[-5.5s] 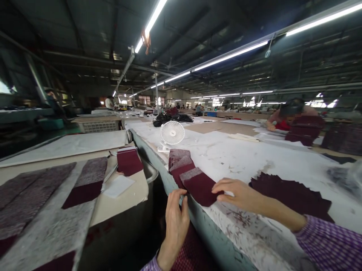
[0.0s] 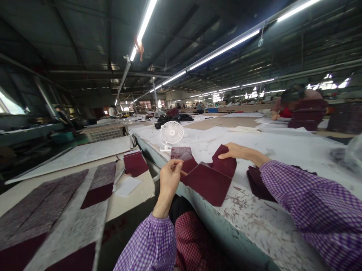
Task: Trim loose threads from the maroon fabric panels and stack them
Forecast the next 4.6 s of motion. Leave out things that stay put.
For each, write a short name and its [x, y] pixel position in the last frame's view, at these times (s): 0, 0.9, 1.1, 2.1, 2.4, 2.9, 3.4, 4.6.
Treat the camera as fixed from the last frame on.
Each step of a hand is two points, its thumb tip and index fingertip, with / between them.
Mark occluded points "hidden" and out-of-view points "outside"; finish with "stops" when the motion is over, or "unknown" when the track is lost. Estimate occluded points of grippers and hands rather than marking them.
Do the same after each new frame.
maroon fabric panel: [224, 161] hidden hidden [208, 164] [208, 171] [234, 164] [264, 155] [264, 245]
maroon fabric panel: [208, 183] hidden hidden [226, 197] [227, 197] [227, 199] [226, 189] [220, 183]
left hand: [184, 163]/[185, 163] [175, 168]/[175, 167] [178, 170]/[179, 169] [218, 195]/[222, 190] [218, 195]/[222, 190] [219, 195]/[222, 191] [218, 184]/[219, 183] [246, 202]/[249, 198]

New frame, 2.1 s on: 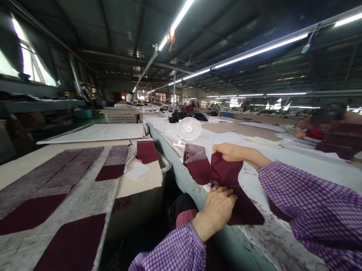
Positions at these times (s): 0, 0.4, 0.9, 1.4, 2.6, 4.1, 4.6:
maroon fabric panel: [226, 169] [226, 176] [259, 175] [300, 174] outside [291, 265] [290, 264]
maroon fabric panel: [242, 206] [244, 207] [243, 209] [244, 198] [238, 191] stops
left hand: [233, 202]/[237, 198] [232, 202]/[238, 199] [234, 202]/[237, 200] [234, 191]/[235, 190] [271, 218]/[273, 215] [265, 216]/[271, 226] [260, 215]/[261, 222]
right hand: [224, 157]/[215, 156] [213, 172]/[217, 164] unknown

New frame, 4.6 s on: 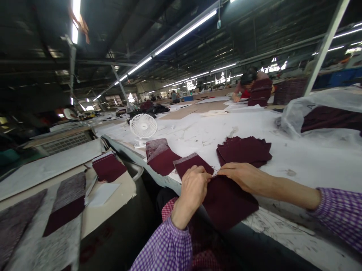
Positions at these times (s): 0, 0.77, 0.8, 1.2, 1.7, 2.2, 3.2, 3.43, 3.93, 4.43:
maroon fabric panel: [228, 202] [224, 202] [224, 201] [224, 202] [225, 203] [231, 176] [245, 149] stops
left hand: [210, 177]/[213, 181] [199, 183]/[200, 185] [198, 183]/[199, 186] [193, 183]/[195, 184] [186, 181]/[192, 182] [195, 182]/[196, 182] [188, 171]/[191, 165] [188, 170]/[193, 167] [178, 176]/[179, 181] [198, 169]/[195, 175]
right hand: [228, 176]/[217, 177] [227, 175]/[205, 180] [228, 175]/[205, 180] [227, 175]/[202, 182] [216, 178]/[194, 184] [225, 159]/[226, 161] [194, 168]/[199, 171] [196, 165]/[199, 169] [201, 157]/[204, 160] [198, 160]/[200, 162]

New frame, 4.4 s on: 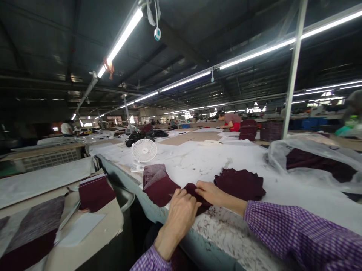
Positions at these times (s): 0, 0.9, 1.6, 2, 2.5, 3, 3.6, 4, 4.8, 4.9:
maroon fabric panel: [198, 196] hidden [213, 224] [225, 244] [227, 237] [227, 237] [227, 239] [225, 240] [220, 240] [220, 240]
maroon fabric panel: hidden [193, 201] [187, 194] stops
left hand: [198, 199]/[195, 206] [191, 204]/[188, 206] [203, 217]/[199, 200] [200, 212]/[199, 201] [210, 206]/[214, 208] [209, 207]/[215, 210] [210, 210]/[217, 211] [206, 210]/[210, 216] [193, 214]/[195, 218] [193, 214]/[195, 218]

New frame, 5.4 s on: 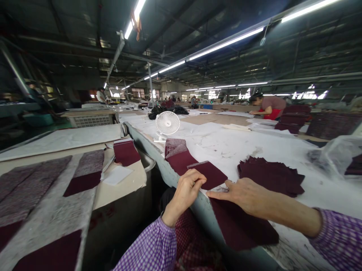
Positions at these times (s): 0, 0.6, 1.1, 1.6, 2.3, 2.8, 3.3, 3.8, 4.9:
maroon fabric panel: [242, 223] [267, 176] [272, 175] stops
maroon fabric panel: [209, 174] [208, 172] [217, 181] [240, 218] [240, 216] [241, 216] [239, 215] [238, 217] [235, 216]
left hand: [205, 180]/[208, 183] [215, 186]/[215, 185] [220, 193]/[225, 195] [230, 188]/[228, 184] [231, 186]/[236, 188] [233, 187]/[234, 193] [223, 188]/[226, 192] [218, 192]/[217, 194] [201, 186]/[204, 191]
right hand: [231, 192]/[208, 193] [268, 165]/[264, 165] [228, 167]/[224, 167] [241, 197]/[228, 175] [241, 184]/[239, 187] [243, 188]/[239, 189] [243, 191]/[231, 190] unknown

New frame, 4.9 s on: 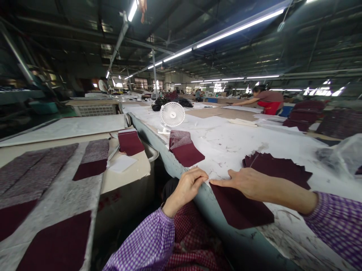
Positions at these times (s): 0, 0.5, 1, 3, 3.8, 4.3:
maroon fabric panel: [241, 207] [257, 185] [286, 171] stops
maroon fabric panel: hidden [188, 151] [187, 155] [240, 133] [228, 196] [228, 195]
left hand: [208, 177]/[210, 182] [199, 165]/[198, 161] [181, 156]/[179, 161] [201, 150]/[203, 153] [218, 173]/[216, 161] [222, 169]/[225, 172]
right hand: [238, 182]/[213, 182] [252, 166]/[242, 161] [207, 163]/[203, 161] [242, 123]/[246, 133] [235, 180]/[223, 167] [260, 170]/[259, 173]

